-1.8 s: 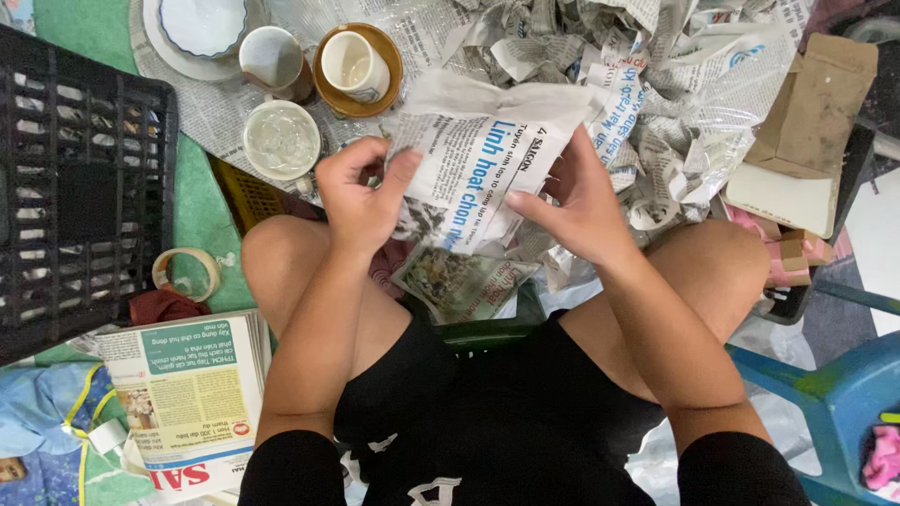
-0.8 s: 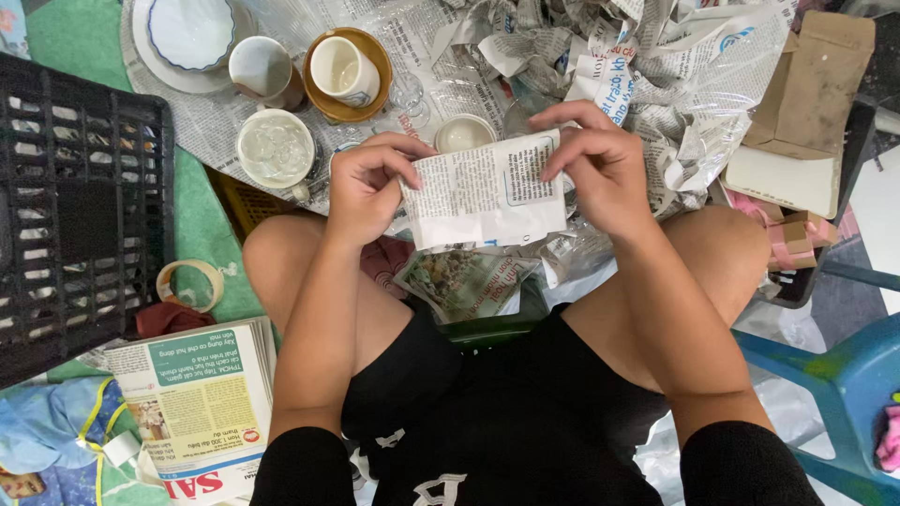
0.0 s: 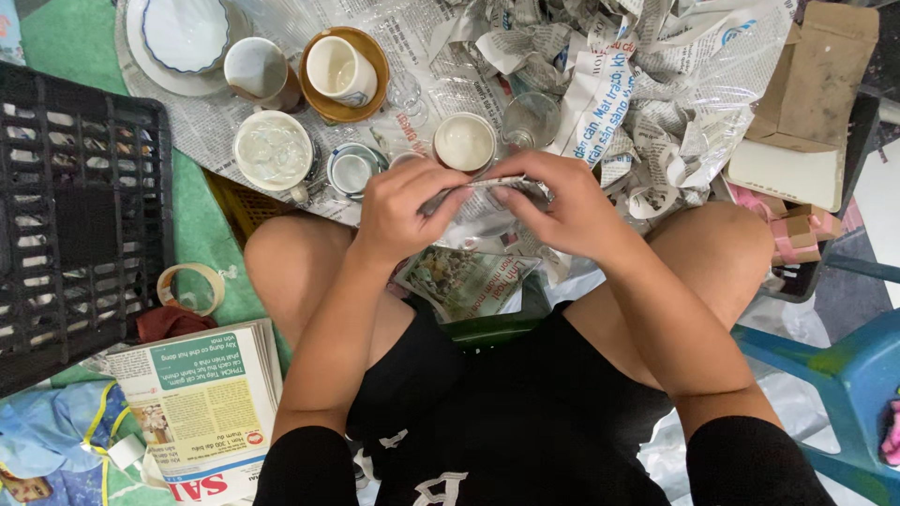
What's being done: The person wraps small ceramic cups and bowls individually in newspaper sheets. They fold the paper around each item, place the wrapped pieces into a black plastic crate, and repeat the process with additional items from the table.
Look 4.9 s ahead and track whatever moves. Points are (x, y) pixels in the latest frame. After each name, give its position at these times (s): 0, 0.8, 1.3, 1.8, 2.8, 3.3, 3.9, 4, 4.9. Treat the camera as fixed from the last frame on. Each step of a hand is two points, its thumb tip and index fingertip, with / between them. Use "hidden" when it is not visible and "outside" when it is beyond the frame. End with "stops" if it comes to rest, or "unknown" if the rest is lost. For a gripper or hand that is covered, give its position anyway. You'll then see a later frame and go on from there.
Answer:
newspaper sheet with blue headline: (485, 187) (489, 258) (469, 160) (473, 195) (472, 190) (469, 185) (485, 203) (478, 176) (481, 189)
left hand: (467, 192)/(460, 178) (479, 241)/(470, 218) (445, 169)/(442, 165) (432, 182)/(446, 177) (449, 177)/(447, 163) (461, 188)/(460, 171) (456, 184)/(456, 172) (442, 168)/(440, 158) (443, 191)/(468, 198)
right hand: (501, 193)/(495, 175) (503, 205)/(491, 194) (493, 181)/(493, 153) (506, 174)/(492, 151) (498, 175)/(490, 149) (494, 179)/(510, 176) (507, 170)/(502, 139) (501, 186)/(497, 132) (522, 167)/(497, 151)

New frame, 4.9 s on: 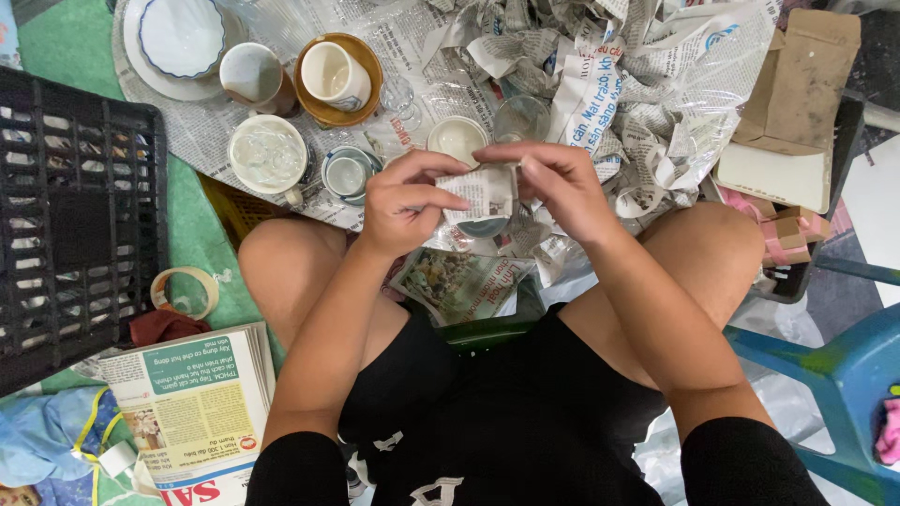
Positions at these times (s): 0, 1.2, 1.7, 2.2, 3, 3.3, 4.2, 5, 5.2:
newspaper sheet with blue headline: (477, 193) (471, 193) (465, 187) (302, 214) hidden hidden hidden hidden hidden
left hand: (440, 194)/(464, 201) (463, 183)/(461, 175) (455, 189)/(450, 175) (277, 222)/(270, 202) outside outside (459, 182)/(463, 143) (467, 190)/(476, 148) (468, 191)/(477, 149)
right hand: (518, 171)/(493, 155) (485, 183)/(481, 172) (488, 178)/(486, 168) (482, 231)/(468, 198) (304, 381)/(267, 364) (319, 368)/(283, 350) (566, 55)/outside (604, 34)/outside (615, 8)/outside

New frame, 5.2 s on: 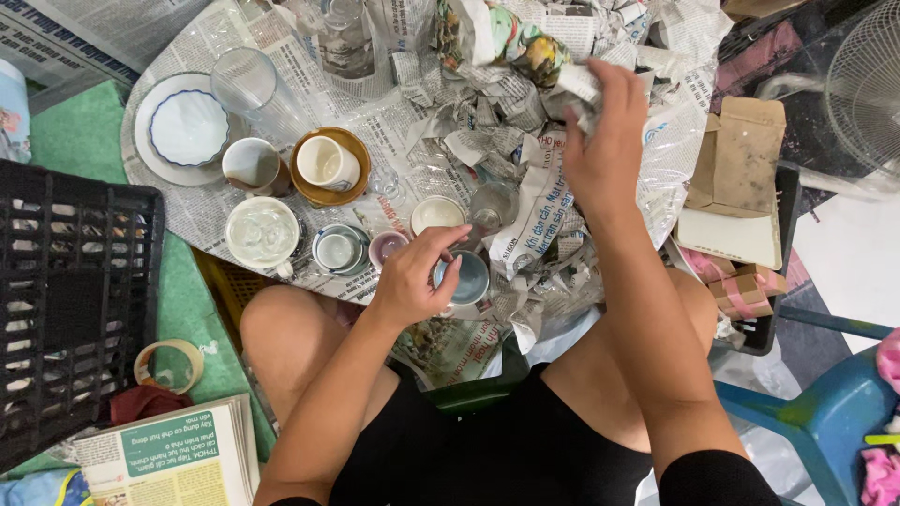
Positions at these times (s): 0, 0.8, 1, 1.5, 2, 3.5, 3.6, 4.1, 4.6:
crumpled newspaper sheet: (578, 91) (404, 222) (391, 216) (458, 244) (488, 233) (569, 276) (559, 277) (520, 287) (509, 282)
small clear glass: hidden hidden hidden hidden hidden (438, 255) (451, 262) (455, 265) (448, 260)
left hand: (459, 260)/(466, 226) (386, 228)/(413, 202) (386, 221)/(384, 193) (420, 227)/(444, 220) (423, 227)/(453, 223) (456, 264)/(453, 224) (456, 278)/(459, 234) (456, 285)/(463, 245) (441, 263)/(447, 222)
right hand: (574, 107)/(594, 68) (436, 298)/(430, 266) (439, 312)/(436, 240) (484, 211)/(478, 191) (527, 192)/(514, 177) (592, 222)/(567, 211) (579, 222)/(557, 212) (544, 235)/(519, 214) (536, 239)/(509, 207)

